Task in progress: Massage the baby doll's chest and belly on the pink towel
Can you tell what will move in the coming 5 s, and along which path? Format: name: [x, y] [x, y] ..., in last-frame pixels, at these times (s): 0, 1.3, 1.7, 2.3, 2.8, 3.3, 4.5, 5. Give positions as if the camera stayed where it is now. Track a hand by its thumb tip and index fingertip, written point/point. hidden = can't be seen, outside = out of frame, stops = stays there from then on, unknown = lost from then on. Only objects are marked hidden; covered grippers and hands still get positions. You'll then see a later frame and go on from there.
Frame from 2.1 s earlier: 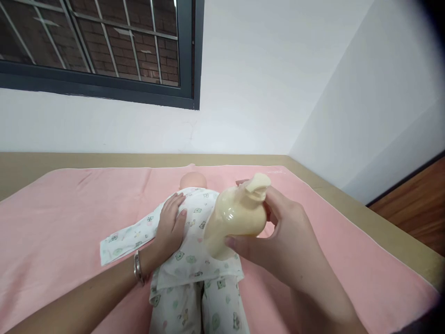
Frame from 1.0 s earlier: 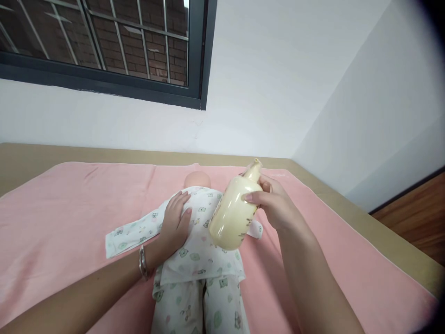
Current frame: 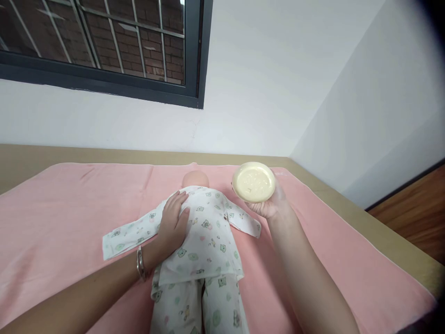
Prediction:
pale yellow pump lotion bottle: [254, 182] [245, 186] [242, 187] [240, 188] [239, 189] [251, 187] [250, 188] [241, 185]
right hand: [259, 170]/[253, 171] [256, 171]/[250, 172] [254, 172]/[247, 171] [252, 173]/[247, 174] [250, 172]/[246, 178] [253, 172]/[248, 176] [249, 183]/[259, 178] [236, 190]/[249, 174]

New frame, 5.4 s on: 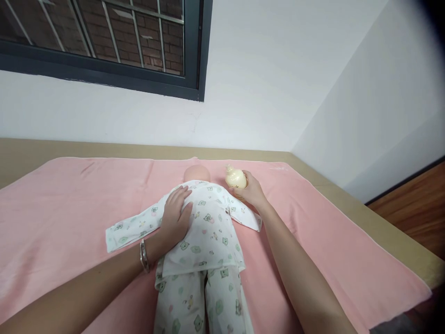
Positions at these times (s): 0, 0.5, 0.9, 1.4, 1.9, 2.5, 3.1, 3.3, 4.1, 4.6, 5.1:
pale yellow pump lotion bottle: [236, 179] [232, 183] [235, 180] [244, 179] [247, 178] stops
right hand: [235, 189]/[240, 173] [233, 195]/[237, 178] [233, 190]/[242, 177] [250, 174]/[246, 177] [253, 174]/[248, 174] [256, 174]/[250, 175] [262, 174]/[250, 177] [263, 175]/[251, 179] [266, 176]/[255, 176] [262, 177]/[253, 178] [256, 176]/[251, 177]

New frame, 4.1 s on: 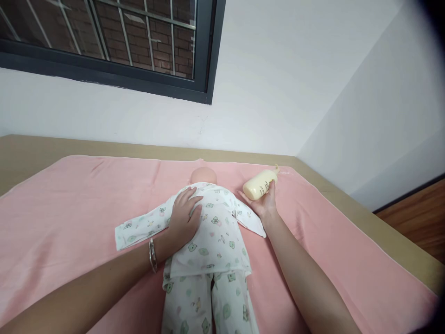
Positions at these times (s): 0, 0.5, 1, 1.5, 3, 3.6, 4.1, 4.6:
pale yellow pump lotion bottle: [260, 184] [260, 184] [257, 183] [250, 184] [247, 186] [240, 190] [236, 194] hidden
left hand: [198, 205]/[203, 198] [199, 205]/[203, 199] [199, 205]/[203, 199] [199, 205]/[203, 199] [221, 156]/[236, 162] [224, 161]/[236, 168] [188, 185]/[206, 189] [138, 180]/[167, 179]
right hand: [273, 180]/[261, 179] [269, 180]/[260, 181] [263, 179]/[257, 180] [249, 186]/[256, 180] [254, 181]/[251, 163] [248, 176]/[241, 163] [245, 182]/[235, 168] [239, 185]/[235, 170]

